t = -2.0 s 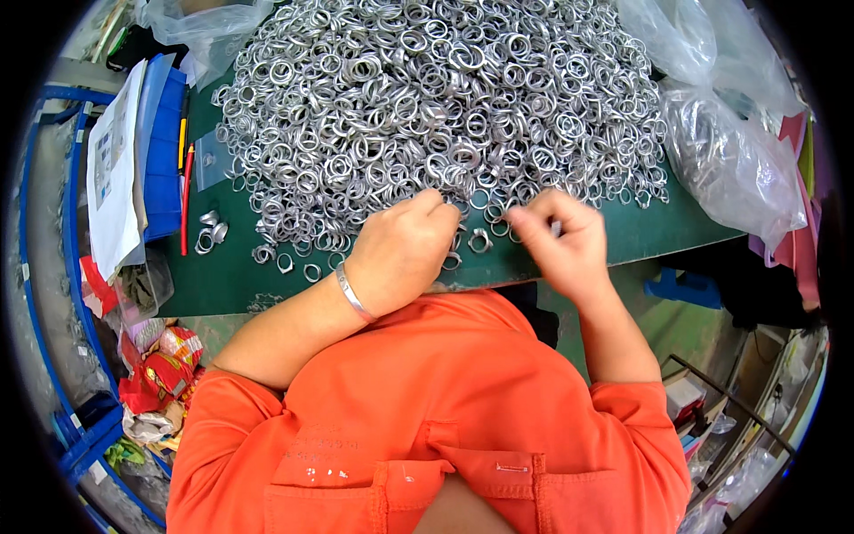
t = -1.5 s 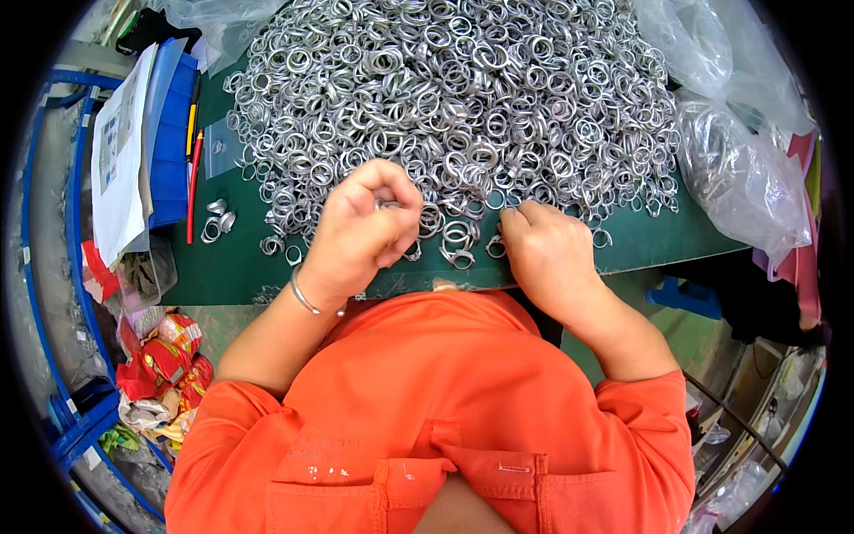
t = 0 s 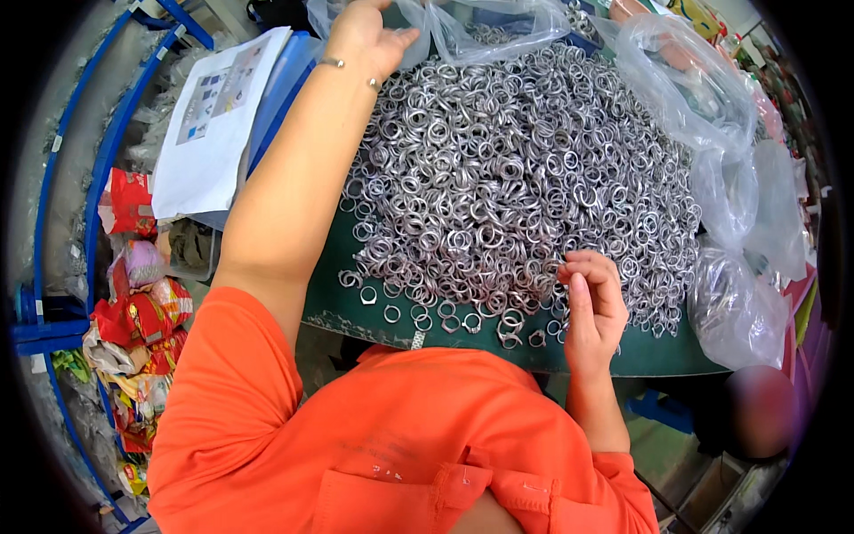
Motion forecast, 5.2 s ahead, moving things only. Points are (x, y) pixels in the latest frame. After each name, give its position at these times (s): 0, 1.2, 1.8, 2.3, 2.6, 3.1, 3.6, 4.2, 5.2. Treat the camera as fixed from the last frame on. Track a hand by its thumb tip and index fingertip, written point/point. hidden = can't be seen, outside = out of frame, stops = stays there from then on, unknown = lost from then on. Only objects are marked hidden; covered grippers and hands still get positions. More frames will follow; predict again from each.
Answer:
bunch of silver rings: hidden (420, 173) (425, 162) (429, 150) (456, 130) hidden hidden (427, 169) (497, 218)
bunch of silver rings: hidden hidden hidden hidden (613, 152) hidden hidden (619, 174) (554, 183)
left hand: (384, 1)/outside (434, 171)/(429, 170) (497, 147)/(505, 141) (443, 113)/(459, 115) (489, 138)/(490, 132) (506, 148)/(505, 142) (504, 125)/(501, 119) (447, 130)/(459, 128) (493, 162)/(532, 186)
right hand: (574, 277)/(568, 270) (525, 166)/(524, 159) (526, 170)/(530, 168) (524, 138)/(526, 136) (603, 121)/(593, 122) (560, 148)/(560, 151) (536, 143)/(539, 139) (608, 132)/(600, 140) (576, 134)/(558, 153)

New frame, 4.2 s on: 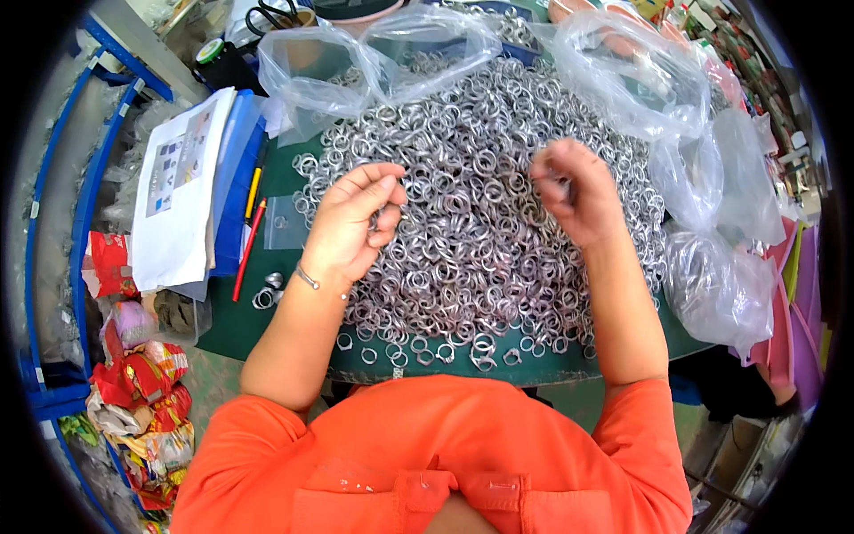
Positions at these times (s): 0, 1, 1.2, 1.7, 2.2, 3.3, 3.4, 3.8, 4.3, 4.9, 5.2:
bunch of silver rings: (376, 218) (450, 254) (450, 260) (413, 62) hidden hidden hidden hidden hidden hidden hidden
bunch of silver rings: (566, 188) (498, 213) (460, 250) hidden hidden hidden hidden hidden hidden hidden hidden
silver ring: hidden hidden hidden hidden hidden (551, 173) (553, 178) (555, 204) (556, 240) (560, 334) hidden
left hand: (390, 176)/(401, 172) (437, 201)/(479, 216) (434, 205)/(465, 202) (390, 49)/(415, 60) (362, 149)/(366, 133) (416, 217)/(413, 200) (416, 217)/(413, 201) (414, 215)/(410, 198) (415, 216)/(412, 199) (406, 276)/(409, 269) (420, 277)/(425, 272)
right hand: (549, 149)/(542, 157) (514, 160)/(498, 182) (450, 215)/(455, 217) (524, 189)/(514, 178) (556, 30)/(544, 26) (561, 178)/(557, 171) (562, 184)/(559, 177) (541, 226)/(544, 213) (569, 244)/(562, 232) (573, 329)/(574, 324) (655, 340)/(659, 335)

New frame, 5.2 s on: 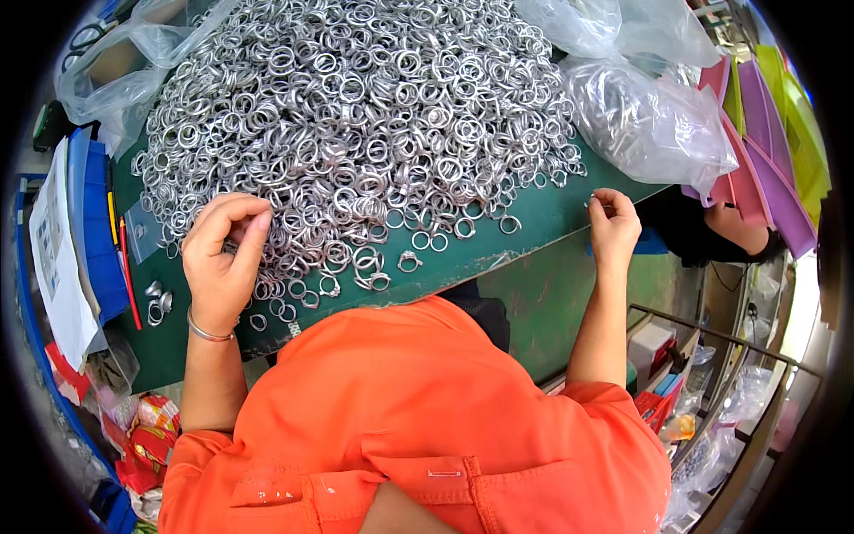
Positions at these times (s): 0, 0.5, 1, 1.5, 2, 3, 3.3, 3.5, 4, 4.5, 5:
bunch of silver rings: hidden hidden (362, 232) (326, 233) (309, 230) (306, 254) (294, 259) (249, 244) (211, 193) (209, 215) (201, 228)
bunch of silver rings: hidden hidden hidden hidden hidden hidden hidden (316, 146) (320, 154) (325, 162) (284, 194)
left hand: (261, 217)/(263, 208) (257, 223)/(259, 213) (371, 225)/(391, 234) (352, 229)/(376, 215) (347, 226)/(350, 223) (323, 231)/(354, 213) (290, 222)/(324, 217) (282, 224)/(294, 217) (250, 172)/(251, 168) (217, 187)/(229, 178) (220, 202)/(231, 201)
right hand: (594, 198)/(596, 192) (532, 176)/(538, 173) (468, 207)/(473, 201) (422, 208)/(427, 194) (428, 153)/(437, 139) (391, 159)/(394, 145) (332, 171)/(320, 153) (329, 152)/(329, 143) (331, 196)/(317, 186) (335, 144)/(339, 148) (299, 207)/(295, 190)

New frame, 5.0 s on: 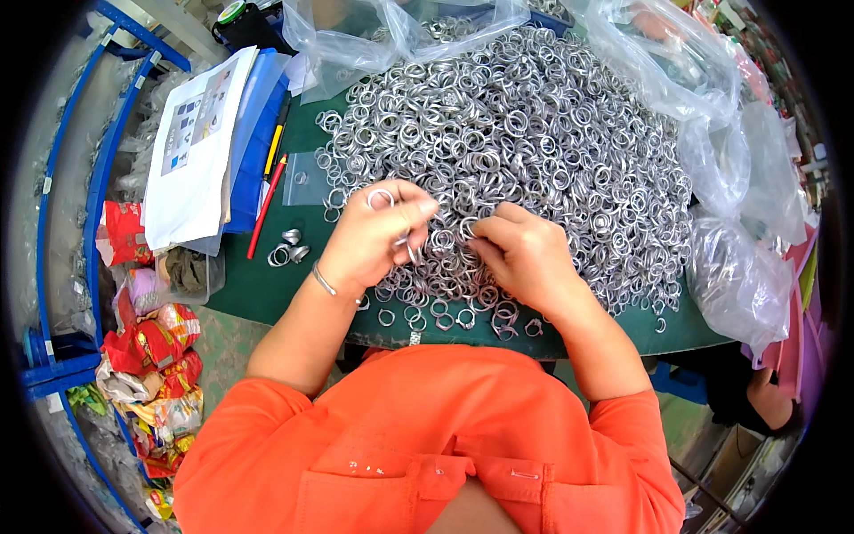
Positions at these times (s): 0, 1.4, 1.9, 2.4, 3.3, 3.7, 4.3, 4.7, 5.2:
bunch of silver rings: (392, 218) (422, 228) (420, 216) (525, 237) (687, 147) hidden hidden hidden hidden
bunch of silver rings: (471, 228) (498, 239) (507, 238) (529, 247) hidden hidden hidden hidden hidden
left hand: (423, 208)/(430, 211) (468, 235)/(472, 235) (468, 213)/(472, 205) (542, 271)/(550, 217) (443, 240)/(447, 226) (448, 241)/(452, 228) (431, 182)/(438, 169) (429, 198)/(437, 185) (427, 199)/(434, 190)
right hand: (479, 244)/(483, 230) (481, 275)/(483, 220) (504, 237)/(485, 220) (556, 189)/(509, 185) (709, 129)/(699, 124) (741, 185)/(745, 176) (549, 426)/(532, 425) (570, 406)/(546, 401) (566, 398)/(545, 404)

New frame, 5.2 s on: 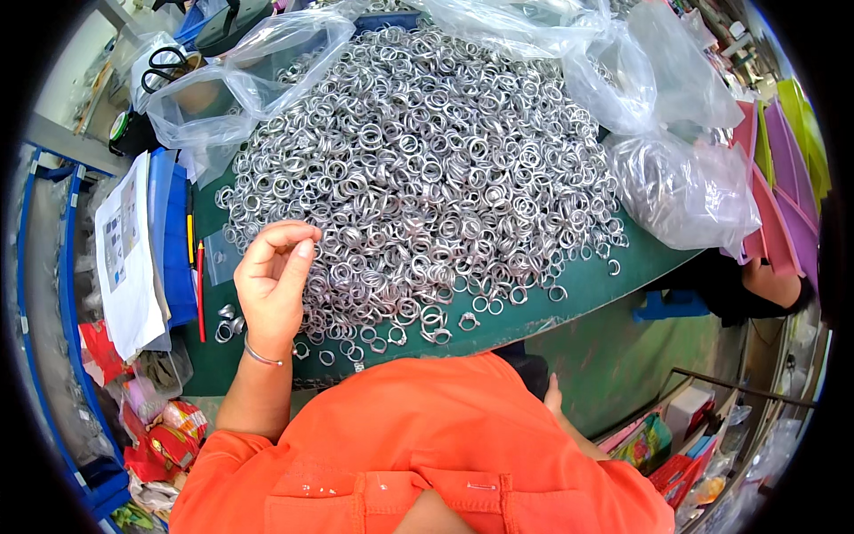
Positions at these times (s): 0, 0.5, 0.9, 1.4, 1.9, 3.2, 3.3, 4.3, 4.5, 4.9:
left hand: (306, 244)/(308, 234) (308, 243)/(311, 232) (311, 242)/(313, 231) (319, 243)/(319, 231) (344, 249)/(344, 230) (341, 246)/(342, 227) (341, 246)/(342, 227) (330, 245)/(332, 225) (333, 243)/(337, 224) (337, 246)/(336, 239)
right hand: (555, 368)/(539, 380) (556, 371)/(542, 378) (532, 387)/(546, 369) (541, 382)/(543, 369) (549, 366)/(532, 366) (544, 371)/(528, 374) (542, 371)/(526, 373) (515, 378)/(505, 382) (512, 379)/(506, 383) (572, 338)/(574, 334)

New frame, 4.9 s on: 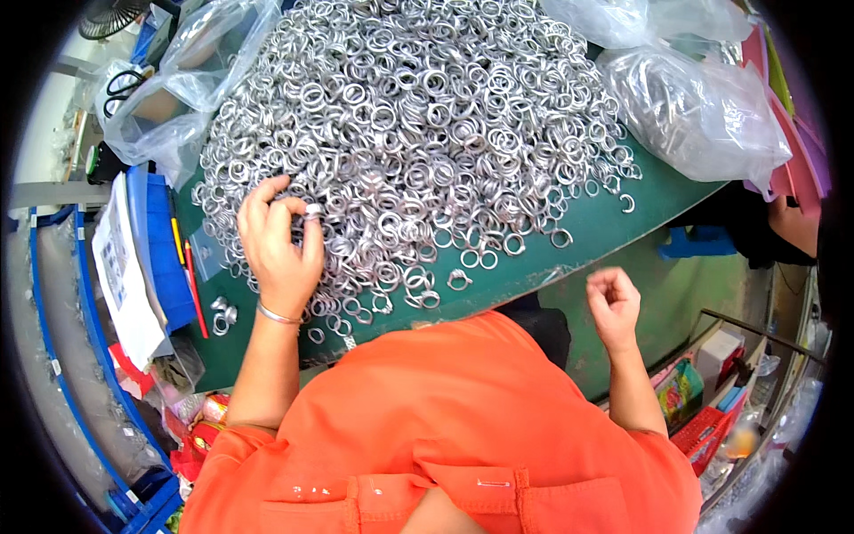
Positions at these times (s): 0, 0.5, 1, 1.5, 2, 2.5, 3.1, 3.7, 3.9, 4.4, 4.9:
bunch of silver rings: hidden (518, 163) hidden hidden hidden (397, 274) (400, 254) (403, 232) (418, 233) (366, 236) hidden
left hand: (304, 218)/(300, 211) (403, 254)/(411, 249) (448, 234)/(451, 230) (331, 261)/(329, 238) (385, 279)/(377, 274) (348, 282)/(338, 270) (340, 266)/(335, 251) (360, 266)/(350, 253) (359, 257)/(353, 246) (355, 260)/(352, 229) (330, 231)/(313, 196)
right hand: (588, 287)/(590, 282) (524, 169)/(522, 170) (506, 184)/(501, 169) (442, 277)/(436, 270) (433, 278)/(449, 269) (380, 300)/(373, 286) (388, 273)/(377, 266) (402, 214)/(376, 213) (419, 190)/(421, 207) (381, 176)/(343, 196) outside

